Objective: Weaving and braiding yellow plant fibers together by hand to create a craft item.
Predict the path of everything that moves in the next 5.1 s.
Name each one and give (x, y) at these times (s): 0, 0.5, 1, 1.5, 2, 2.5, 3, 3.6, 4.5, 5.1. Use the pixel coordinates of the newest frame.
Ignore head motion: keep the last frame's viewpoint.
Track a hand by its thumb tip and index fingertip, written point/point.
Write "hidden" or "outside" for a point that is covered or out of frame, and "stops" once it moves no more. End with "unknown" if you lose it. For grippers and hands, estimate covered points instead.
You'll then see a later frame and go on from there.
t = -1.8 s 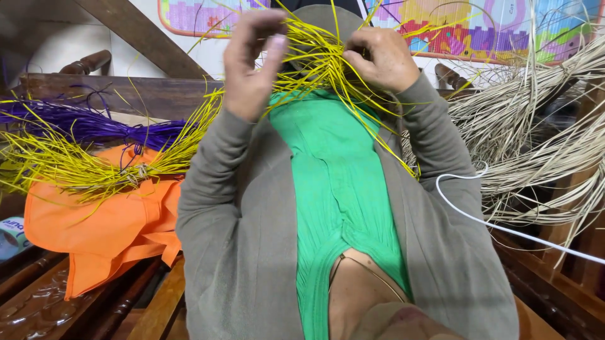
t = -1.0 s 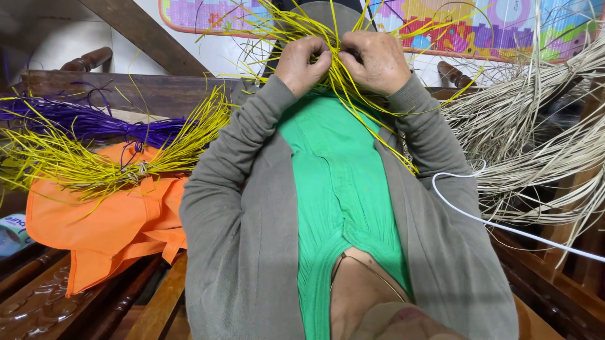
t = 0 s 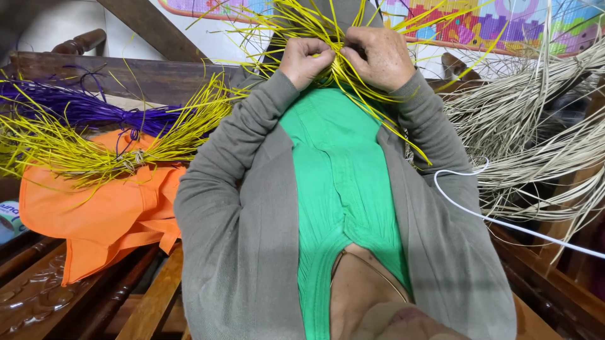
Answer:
right hand: (344, 51)/(351, 48) (347, 54)/(352, 50) (362, 41)/(361, 35) (363, 43)/(357, 21) (350, 65)/(365, 44) (382, 33)/(407, 8) (346, 52)/(337, 54) (340, 51)/(341, 47) (339, 43)/(339, 44) (340, 51)/(344, 46)

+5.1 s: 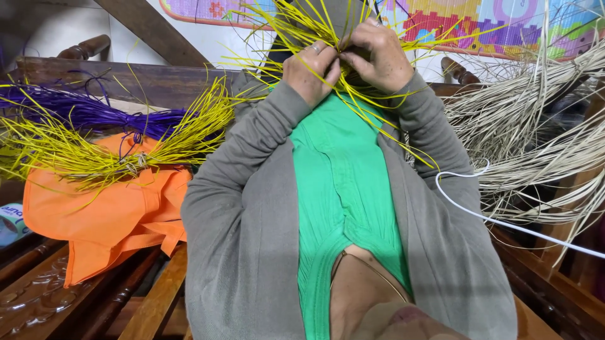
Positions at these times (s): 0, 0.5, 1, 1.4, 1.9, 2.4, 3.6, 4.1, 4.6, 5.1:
yellow woven fiber piece: (340, 57) (337, 61) (340, 61) (342, 57) (338, 57) (344, 47) (368, 46) (343, 49) (337, 58) (337, 58)
left hand: (337, 61)/(332, 60) (332, 55)/(331, 63) (339, 54)/(331, 64) (338, 59)/(341, 60) (332, 47)/(328, 53) (341, 41)/(328, 50) (367, 44)/(357, 43) (338, 49)/(331, 54) unknown
right hand: (340, 54)/(344, 49) (342, 59)/(341, 61) (345, 46)/(345, 48) (346, 56)/(353, 47) (331, 91)/(348, 94) (332, 108)/(335, 84) (479, 104)/(482, 98) (338, 85)/(351, 87) (375, 67)/(392, 69) (380, 70)/(393, 73)

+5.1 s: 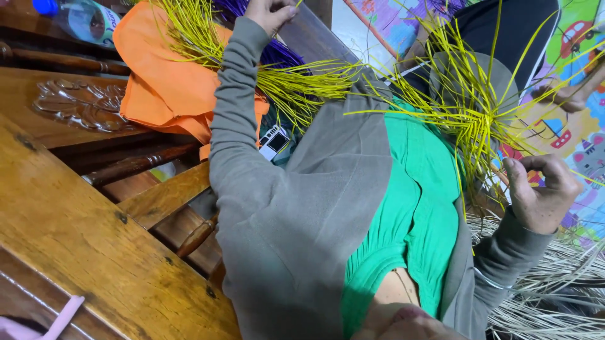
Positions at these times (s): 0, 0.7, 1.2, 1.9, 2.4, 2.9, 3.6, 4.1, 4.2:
single yellow fiber strand: (298, 5) (386, 39) (448, 128) (464, 112) (468, 112) (490, 113) (500, 95) hidden hidden
left hand: (295, 9)/(289, 12) (376, 42)/(389, 40) (450, 123)/(461, 115) (455, 65)/(457, 69) (449, 55)/(447, 59) (442, 51)/(443, 49) (426, 34)/(432, 16) (493, 98)/(481, 95) (489, 102)/(474, 99)
right hand: (511, 158)/(521, 168) (491, 144)/(502, 136) (477, 125)/(474, 111) (479, 164)/(472, 170) (492, 175)/(493, 176) (543, 183)/(551, 185) (581, 145)/(577, 147) (496, 121)/(494, 126) (496, 120)/(494, 125)

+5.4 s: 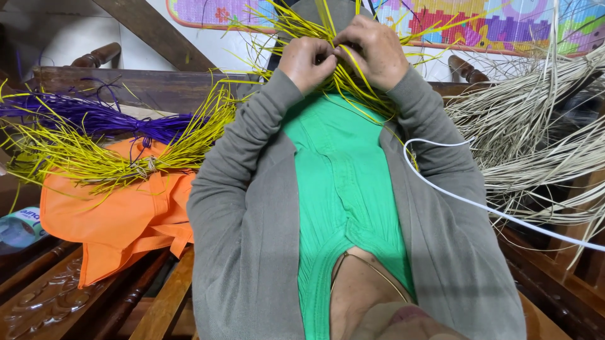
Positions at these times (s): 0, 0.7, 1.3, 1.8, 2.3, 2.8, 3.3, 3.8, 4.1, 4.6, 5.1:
yellow woven fiber piece: (337, 57) (338, 66) (344, 62) (342, 61) (342, 44) (333, 35) (340, 41) (344, 43) (338, 44) (336, 44) (341, 50)
left hand: (333, 58)/(327, 65) (335, 57)/(336, 64) (334, 62)/(326, 66) (332, 55)/(327, 61) (335, 41)/(331, 52) (324, 34)/(317, 44) (337, 45)/(327, 52) (341, 46)/(331, 55) (337, 48)/(331, 43) (338, 48)/(332, 41) (337, 44)/(331, 46)
right hand: (334, 49)/(336, 45) (340, 66)/(342, 66) (350, 55)/(354, 48) (345, 80)/(346, 75) (328, 108)/(326, 84) (425, 73)/(452, 73) (471, 31)/(502, 17) (479, 15)/(408, 22) (345, 49)/(337, 35) (344, 49)/(340, 29) (352, 44)/(356, 44)

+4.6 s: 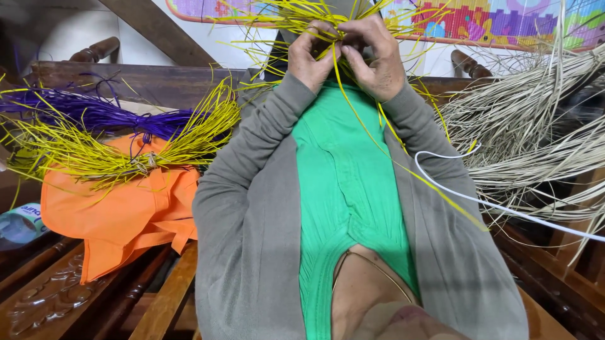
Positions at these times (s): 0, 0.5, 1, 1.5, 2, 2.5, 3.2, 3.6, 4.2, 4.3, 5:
yellow woven fiber piece: (338, 40) (343, 45) (346, 45) (343, 46) (342, 52) (340, 55) (338, 55) (341, 51) (343, 46) (343, 42) (347, 47)
left hand: (340, 43)/(333, 36) (339, 40)/(333, 42) (339, 48)/(328, 63) (330, 53)/(333, 46) (333, 55)/(339, 50) (334, 60)/(332, 61) (330, 59)/(336, 60) (336, 60)/(338, 56) (333, 51)/(333, 55) (333, 47)/(332, 50) (337, 55)/(337, 52)
right hand: (346, 45)/(342, 25) (354, 40)/(359, 40) (320, 93)/(309, 84) (309, 110)/(300, 98) (348, 68)/(358, 57) (345, 67)/(346, 56) (347, 65)/(345, 62) (340, 73)/(342, 73) (356, 64)/(354, 61) (356, 57)/(352, 53) (350, 62)/(350, 65)

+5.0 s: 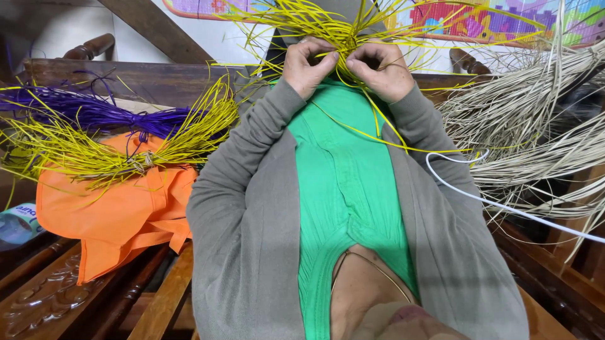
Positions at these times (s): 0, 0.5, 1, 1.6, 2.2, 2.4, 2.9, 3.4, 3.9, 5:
right hand: (349, 61)/(349, 63) (347, 73)/(346, 68) (349, 85)/(347, 82) (365, 79)/(361, 71) (348, 41)/(341, 38) (346, 42)/(339, 39) (346, 41)/(342, 37) (348, 54)/(364, 62) (342, 83)/(355, 85) (351, 45)/(345, 44)

